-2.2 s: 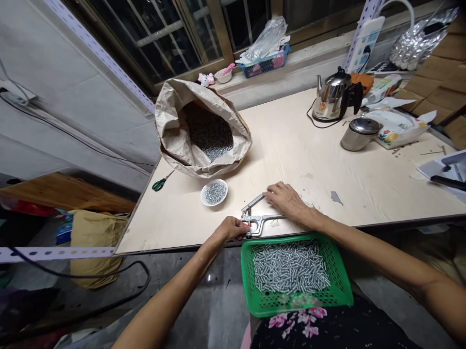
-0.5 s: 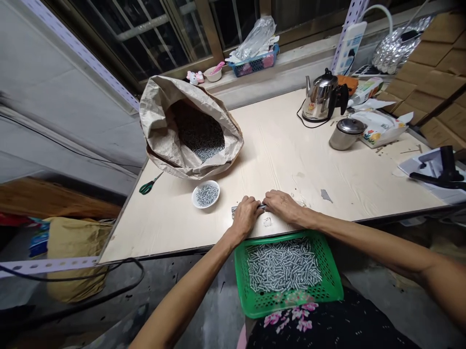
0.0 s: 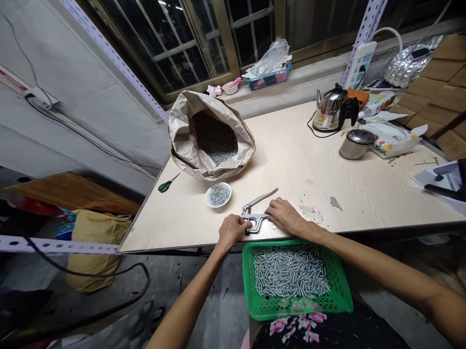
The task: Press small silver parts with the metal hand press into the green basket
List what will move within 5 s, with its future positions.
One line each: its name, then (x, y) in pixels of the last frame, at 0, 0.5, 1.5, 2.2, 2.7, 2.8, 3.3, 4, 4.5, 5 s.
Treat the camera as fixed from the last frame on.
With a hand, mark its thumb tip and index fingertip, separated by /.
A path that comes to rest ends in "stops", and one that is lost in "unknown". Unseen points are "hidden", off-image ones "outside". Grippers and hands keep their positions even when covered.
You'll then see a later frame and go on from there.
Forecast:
metal hand press pliers: (258, 216) (257, 212) (255, 212) (256, 211) (255, 211) (256, 211) (256, 218) (257, 218) (258, 218) (266, 211)
left hand: (250, 222)/(245, 229) (248, 229)/(248, 228) (241, 215)/(241, 218) (235, 227)/(240, 228) (247, 219)/(246, 221) (248, 219)/(246, 221) (253, 230)/(244, 235) (255, 229)/(247, 235) (254, 223)/(248, 219) (267, 215)/(265, 214)
right hand: (268, 217)/(267, 214) (269, 212)/(269, 214) (267, 210)/(267, 214) (267, 209)/(268, 213) (267, 209)/(267, 213) (267, 209)/(267, 213) (265, 213)/(267, 217) (269, 221)/(261, 197) (271, 219)/(270, 208) (272, 212)/(273, 213)

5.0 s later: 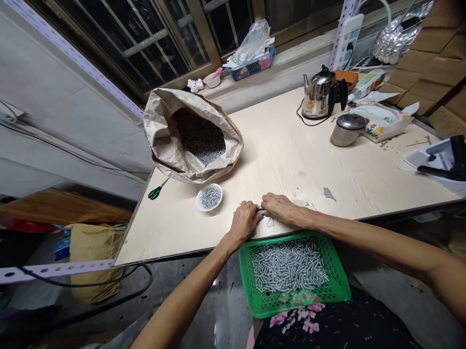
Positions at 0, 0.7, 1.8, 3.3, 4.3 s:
metal hand press pliers: (260, 210) (249, 219) (246, 216) stops
left hand: (261, 215)/(259, 213) (241, 227)/(237, 234) (212, 195)/(215, 197) (226, 225)/(230, 227) (241, 226)/(236, 236)

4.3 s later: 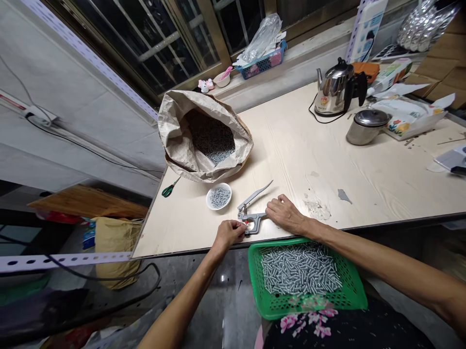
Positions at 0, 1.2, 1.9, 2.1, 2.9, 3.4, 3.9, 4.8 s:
metal hand press pliers: (256, 215) (257, 219) (258, 219) (265, 212) (255, 221) stops
left hand: (251, 225)/(245, 235) (255, 232)/(245, 236) (252, 225)/(247, 229) (266, 223)/(266, 205) (246, 215)/(243, 218) (242, 230)/(239, 234) (222, 204)/(224, 205) (230, 219)/(232, 221)
right hand: (268, 210)/(270, 215) (267, 220)/(270, 218) (272, 219)/(272, 208) (272, 220)/(271, 208) (271, 224)/(266, 204) (268, 217)/(270, 218) stops

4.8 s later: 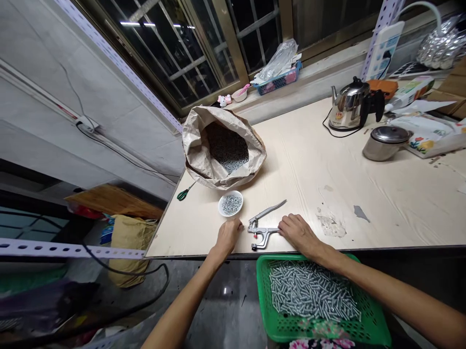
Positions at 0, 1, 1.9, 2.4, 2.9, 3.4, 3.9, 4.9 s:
metal hand press pliers: (264, 230) (266, 230) (265, 231) (265, 231) (267, 231) (267, 231) (266, 231) (276, 223)
left hand: (241, 227)/(242, 229) (238, 237)/(242, 239) (258, 238)/(254, 244) (259, 241)/(254, 248) (262, 241)/(252, 247) (262, 242)/(253, 247) (260, 235)/(255, 236) (279, 233)/(280, 223)
right hand: (279, 228)/(281, 230) (279, 229)/(282, 232) (281, 228)/(283, 234) (280, 226)/(283, 232) (280, 229)/(282, 231) (279, 238)/(275, 209) (280, 232)/(281, 222) (284, 225)/(283, 214)

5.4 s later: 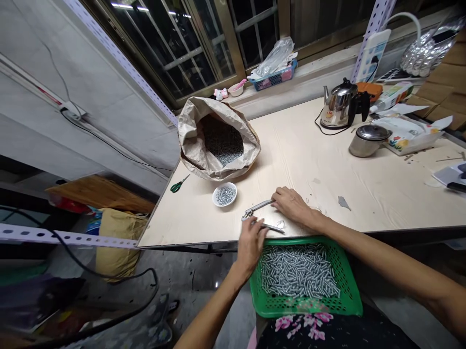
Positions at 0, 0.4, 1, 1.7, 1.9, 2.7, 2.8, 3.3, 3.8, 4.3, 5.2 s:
metal hand press pliers: (260, 217) (254, 215) (257, 204) (256, 202) (256, 202) (256, 208) (256, 208) (258, 215) (257, 217) (259, 218) (261, 212)
left hand: (264, 227)/(263, 219) (243, 223)/(240, 226) (225, 200)/(227, 202) (228, 191)/(230, 194) (230, 189)/(232, 189) (245, 214)/(247, 215) (246, 215)/(248, 217) (253, 225)/(245, 230) (255, 227)/(246, 232) (251, 228)/(246, 236) (263, 211)/(259, 198)
right hand: (273, 203)/(274, 202) (268, 214)/(269, 213) (271, 204)/(272, 206) (270, 203)/(271, 205) (268, 203)/(269, 204) (269, 210)/(270, 212) (270, 210)/(269, 212) (269, 213)/(272, 215) (272, 224)/(263, 197) (273, 222)/(269, 205) (274, 216)/(266, 197)

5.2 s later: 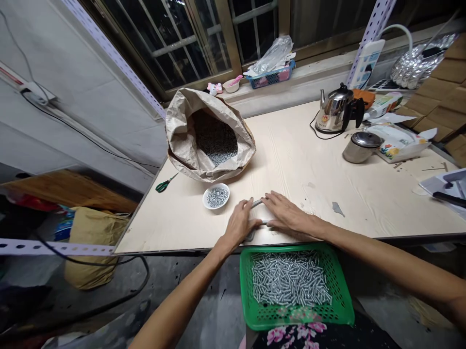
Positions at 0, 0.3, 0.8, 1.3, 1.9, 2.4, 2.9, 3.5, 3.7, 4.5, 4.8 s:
left hand: (257, 216)/(253, 202) (245, 229)/(237, 236) (236, 234)/(236, 237) (214, 194)/(214, 192) (214, 197)/(216, 200) (221, 224)/(223, 230) (235, 224)/(234, 226) (240, 227)/(238, 232) (238, 227)/(239, 230) (242, 234)/(238, 238) (242, 235)/(237, 239)
right hand: (269, 221)/(261, 201) (268, 226)/(264, 219) (262, 216)/(262, 218) (261, 214)/(261, 217) (261, 214)/(261, 216) (262, 215)/(261, 216) (261, 214)/(263, 217) (263, 216)/(263, 219) (263, 215)/(264, 219) (263, 216)/(265, 221) (262, 219)/(265, 221)

